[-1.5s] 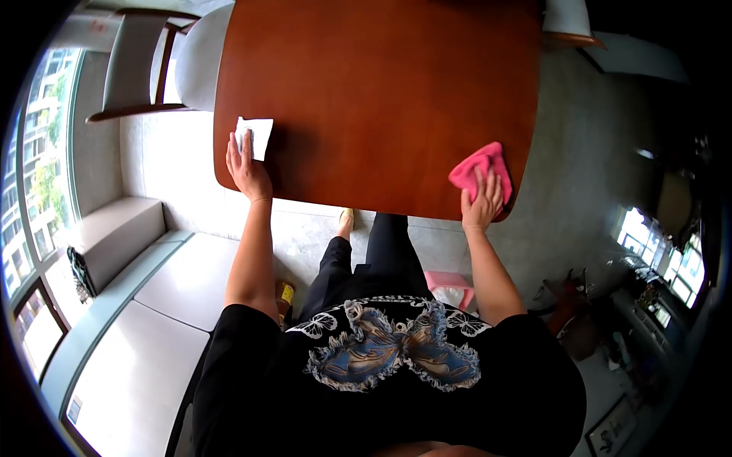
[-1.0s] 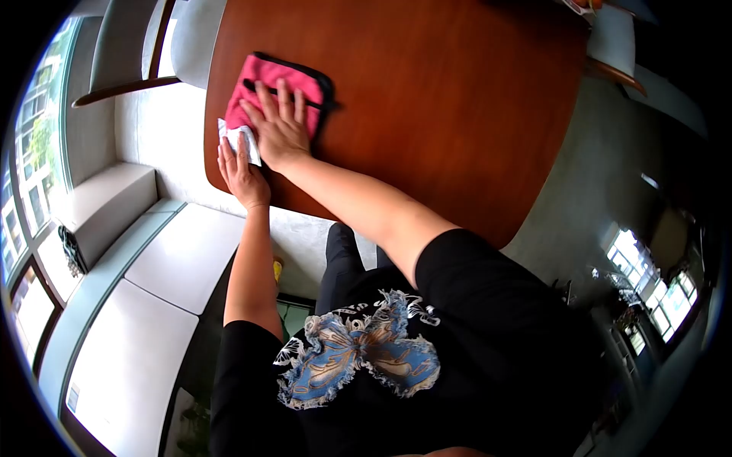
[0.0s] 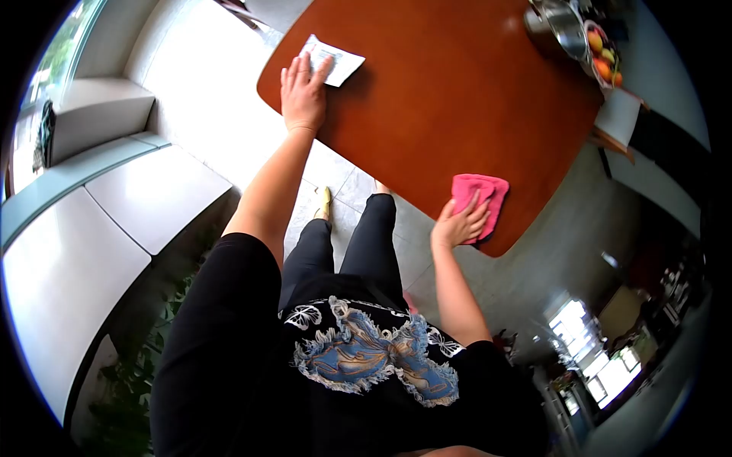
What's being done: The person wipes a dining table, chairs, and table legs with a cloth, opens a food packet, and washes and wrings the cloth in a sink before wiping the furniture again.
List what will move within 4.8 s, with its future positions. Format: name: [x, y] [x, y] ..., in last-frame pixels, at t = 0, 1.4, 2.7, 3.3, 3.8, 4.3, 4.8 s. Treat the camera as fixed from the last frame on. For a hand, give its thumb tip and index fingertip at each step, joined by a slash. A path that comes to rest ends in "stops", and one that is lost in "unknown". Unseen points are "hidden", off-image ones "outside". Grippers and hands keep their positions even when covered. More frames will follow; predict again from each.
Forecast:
pink cleaning cloth: [479, 201] [406, 149] [459, 171] [423, 159] [414, 156] [420, 159] [455, 184]
small white packet: [332, 62] hidden hidden hidden hidden hidden [482, 135]
left hand: [316, 80]/[330, 59] [297, 180]/[319, 157] [486, 148]/[491, 132] [463, 167]/[486, 162] unknown
right hand: [453, 198]/[480, 191] [397, 171]/[385, 160] [460, 172]/[456, 163] [422, 153]/[420, 153] [416, 150]/[410, 150] [423, 161]/[420, 152] [452, 188]/[447, 176]

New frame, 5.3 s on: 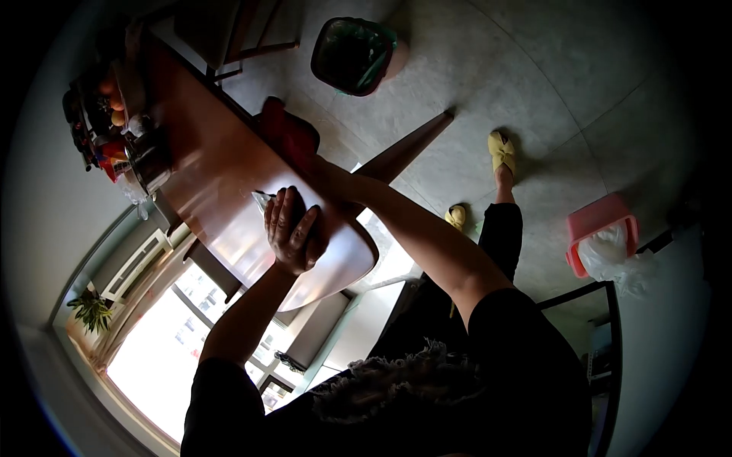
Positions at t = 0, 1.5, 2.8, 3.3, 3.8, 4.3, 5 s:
pink cleaning cloth: [288, 133] [341, 299] [298, 282] [321, 246] [341, 223] [326, 234] [299, 320]
small white packet: [263, 202] [281, 228] stops
left hand: [314, 243]/[315, 206] [279, 277]/[274, 269] [271, 292]/[265, 277] [268, 286]/[264, 274] [274, 287]/[274, 280] [271, 291]/[272, 285] [262, 288]/[258, 280]
right hand: [295, 178]/[290, 160] [345, 303]/[327, 286] [297, 288]/[296, 276] [314, 245]/[327, 245] [338, 225]/[342, 219] [320, 232]/[326, 227] [307, 325]/[305, 314]

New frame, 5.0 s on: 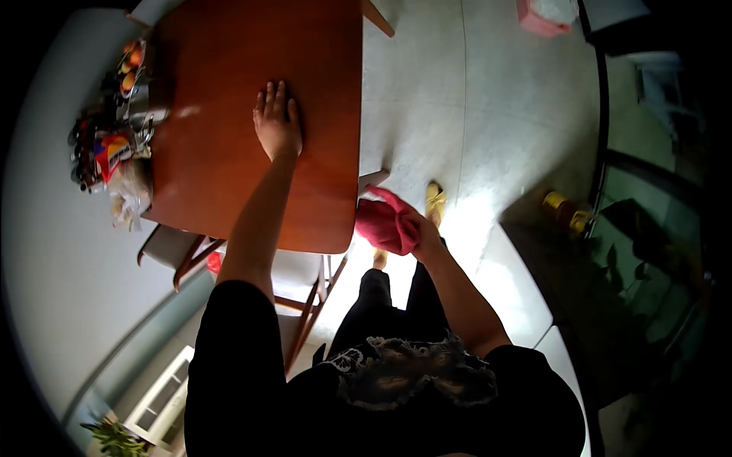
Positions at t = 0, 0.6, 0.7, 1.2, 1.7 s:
pink cleaning cloth: [387, 222] [417, 192] [400, 208] [342, 212] [294, 205]
left hand: [289, 100]/[280, 82] [336, 160]/[375, 150] [350, 187]/[363, 169] [236, 230]/[268, 203] [227, 285]/[225, 287]
right hand: [402, 214]/[389, 202] [488, 158]/[432, 156] [465, 160]/[417, 160] [455, 151]/[423, 142] [481, 224]/[440, 165]

